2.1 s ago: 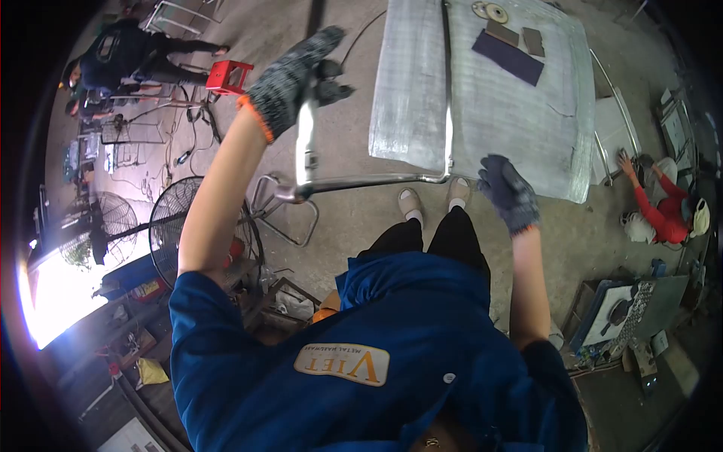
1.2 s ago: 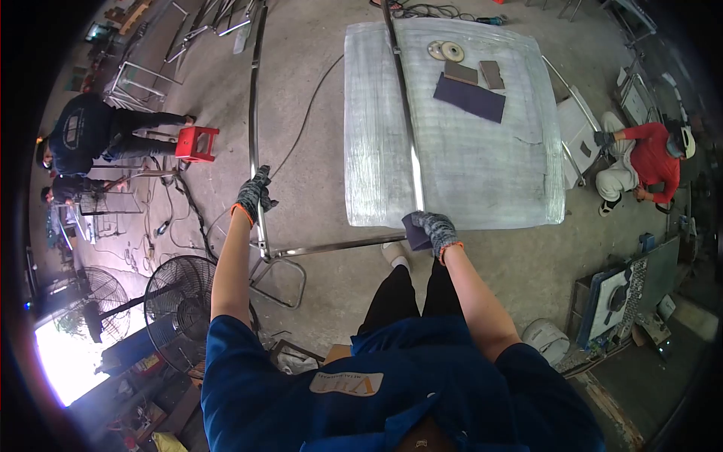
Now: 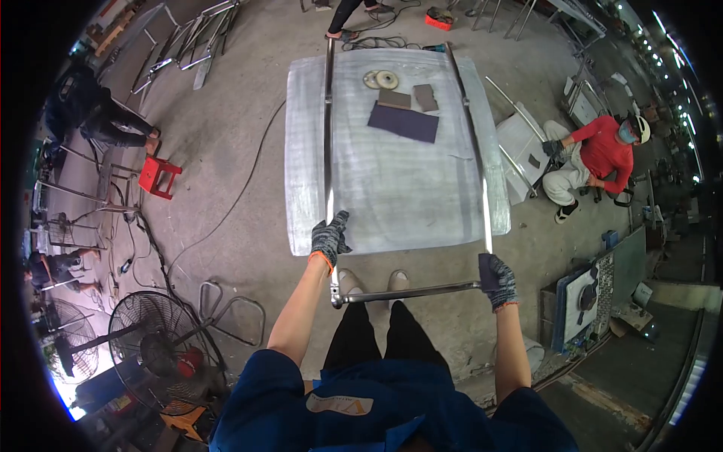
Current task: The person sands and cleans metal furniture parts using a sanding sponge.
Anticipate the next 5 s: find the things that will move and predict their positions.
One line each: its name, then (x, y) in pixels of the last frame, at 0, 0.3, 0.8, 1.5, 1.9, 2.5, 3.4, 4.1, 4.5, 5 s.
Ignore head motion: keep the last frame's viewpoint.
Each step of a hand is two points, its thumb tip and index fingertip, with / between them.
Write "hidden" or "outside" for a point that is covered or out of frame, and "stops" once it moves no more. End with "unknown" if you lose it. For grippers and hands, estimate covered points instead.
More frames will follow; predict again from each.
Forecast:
U-shaped steel tube frame: (411, 294) (414, 284) (423, 282) (405, 283) (407, 284) (414, 278) stops
small purple sanding pad: (487, 272) (479, 266) (482, 262) (473, 211) (475, 213) (464, 141) (458, 114) (457, 111) (456, 88) (455, 104)
left hand: (344, 210)/(339, 223) (346, 208)/(342, 223) (381, 248)/(363, 247) (424, 287)/(413, 282) (425, 285)/(414, 280) (455, 258)/(450, 248) (426, 173)/(406, 156) stops
right hand: (490, 258)/(484, 254) (481, 253)/(475, 251) (489, 247)/(482, 247) (473, 217)/(473, 216) (477, 221)/(472, 217) (465, 145)/(463, 143) (464, 127)/(458, 127) (460, 118)/(458, 122) (457, 89)/(456, 89) (452, 96)/(452, 98)

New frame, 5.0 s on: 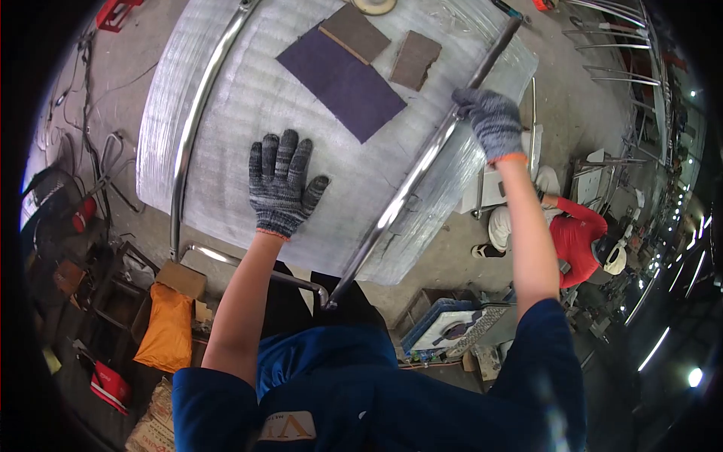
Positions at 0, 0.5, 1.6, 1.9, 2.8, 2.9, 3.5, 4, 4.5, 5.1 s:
U-shaped steel tube frame: (271, 275) (271, 275) (271, 275) (271, 275) (271, 275) (271, 275) (271, 275) (251, 275) (264, 260) (263, 273)
small purple sanding pad: (461, 98) (510, 26) (501, 44) (510, 32) (469, 87) (472, 83) (423, 230) (237, 308) (179, 225) (212, 66)
right hand: (466, 87)/(466, 86) (505, 26)/(500, 27) (506, 38)/(500, 32) (508, 34)/(505, 28) (475, 77)/(472, 79) (481, 76)/(473, 75) (433, 240)/(433, 223) (244, 313)/(239, 300) (177, 227)/(180, 220) (207, 83)/(210, 72)

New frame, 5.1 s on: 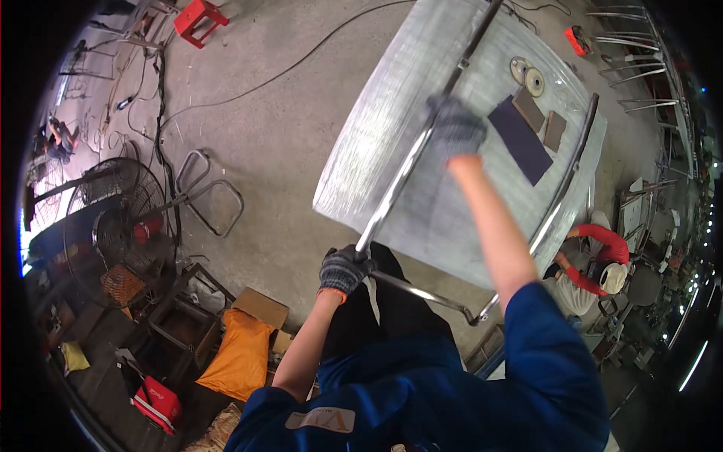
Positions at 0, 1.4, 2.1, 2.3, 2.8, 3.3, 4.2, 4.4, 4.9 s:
small purple sanding pad: (436, 105) (456, 69) (493, 4) (481, 26) (469, 48) (507, 53) (344, 276) stops
left hand: (376, 265)/(360, 258) (409, 113)/(406, 93) (404, 111)/(407, 91) (404, 111)/(407, 91) (405, 112)/(407, 92) (407, 116)/(409, 96) (340, 278)/(353, 258) (344, 282)/(355, 258) (346, 279)/(354, 257)
right hand: (434, 118)/(428, 109) (455, 85)/(446, 82) (490, 8)/(490, 7) (486, 19)/(482, 18) (477, 32)/(473, 32) (505, 51)/(507, 44) (352, 284)/(348, 271) stops

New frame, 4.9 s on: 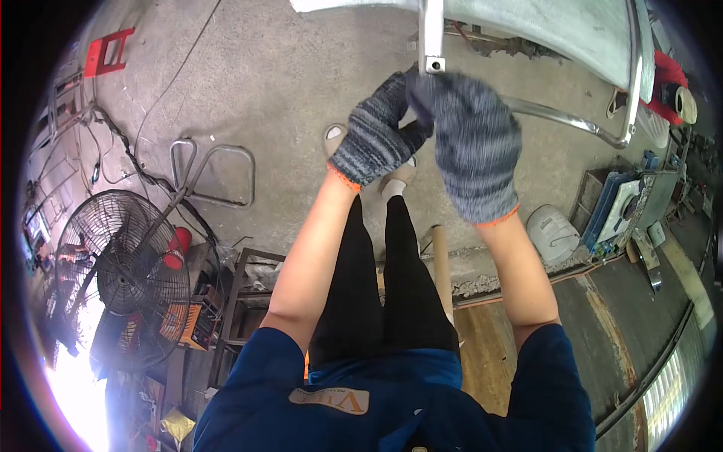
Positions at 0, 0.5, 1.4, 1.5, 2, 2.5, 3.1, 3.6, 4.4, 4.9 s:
U-shaped steel tube frame: (542, 111) (527, 111) (527, 108) (528, 108) (519, 106) (513, 107) (506, 108) (504, 109) (510, 112) (515, 113)
small purple sanding pad: (420, 99) (420, 184) (620, 151) (622, 151) (561, 182) (547, 115) (587, 126) (537, 111) (420, 135) (443, 98)
left hand: (425, 125)/(419, 78) (350, 118)/(363, 72) (533, 117)/(530, 99) (532, 116)/(532, 100) (524, 121)/(522, 97) unknown
right hand: (437, 106)/(417, 84) (444, 187)/(435, 169) (624, 152)/(625, 142) (627, 152)/(627, 142) (564, 187)/(564, 179) (550, 126)/(551, 116) (571, 134)/(574, 119) (530, 123)/(542, 106) (434, 108)/(417, 99) (446, 113)/(456, 92)

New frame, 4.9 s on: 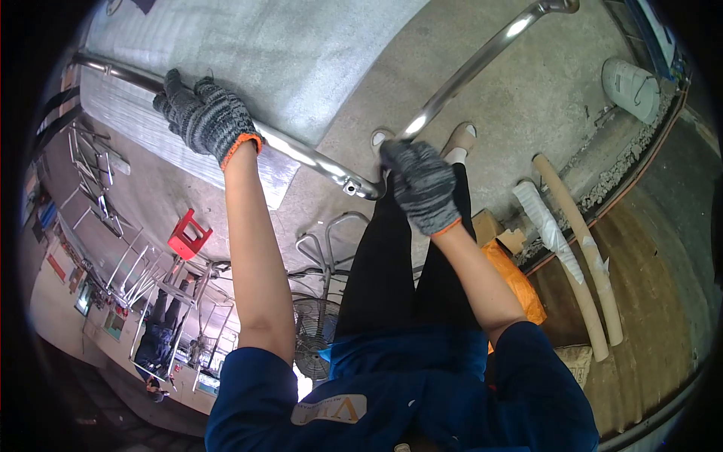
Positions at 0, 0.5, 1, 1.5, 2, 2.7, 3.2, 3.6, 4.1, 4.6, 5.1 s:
small purple sanding pad: (390, 154) (432, 103) (392, 193) (445, 93) (481, 59) (542, 9) (479, 63) (408, 136) (426, 114) (395, 192) (410, 137)
right hand: (404, 157)/(392, 141) (445, 114)/(430, 95) (387, 174)/(375, 170) (454, 108)/(441, 91) (498, 72)/(489, 48) (547, 25)/(538, 2) (481, 71)/(474, 57) (421, 142)/(409, 128) (437, 123)/(423, 104) (391, 173)/(379, 169) (422, 142)/(409, 127)

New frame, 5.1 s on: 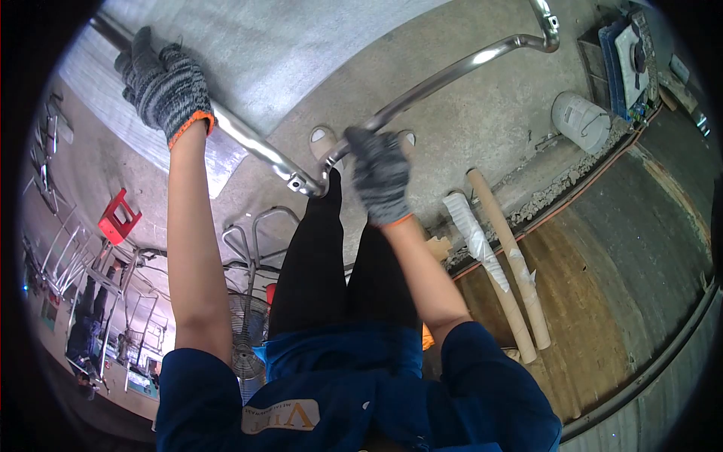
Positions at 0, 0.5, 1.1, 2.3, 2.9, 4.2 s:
U-shaped steel tube frame: (420, 90) (429, 85) (417, 111) (439, 99) (591, 286) (510, 381)
small purple sanding pad: (356, 138) (419, 93) (522, 91) outside hidden (477, 355)
left hand: (170, 44)/(148, 29) (167, 55)/(143, 34) (173, 49)/(133, 45) (292, 150)/(323, 147) (254, 393)/(256, 345) (441, 400)/(443, 391)
right hand: (366, 145)/(357, 128) (434, 96)/(424, 80) (514, 66)/(505, 45) (528, 6)/(533, 20) unknown

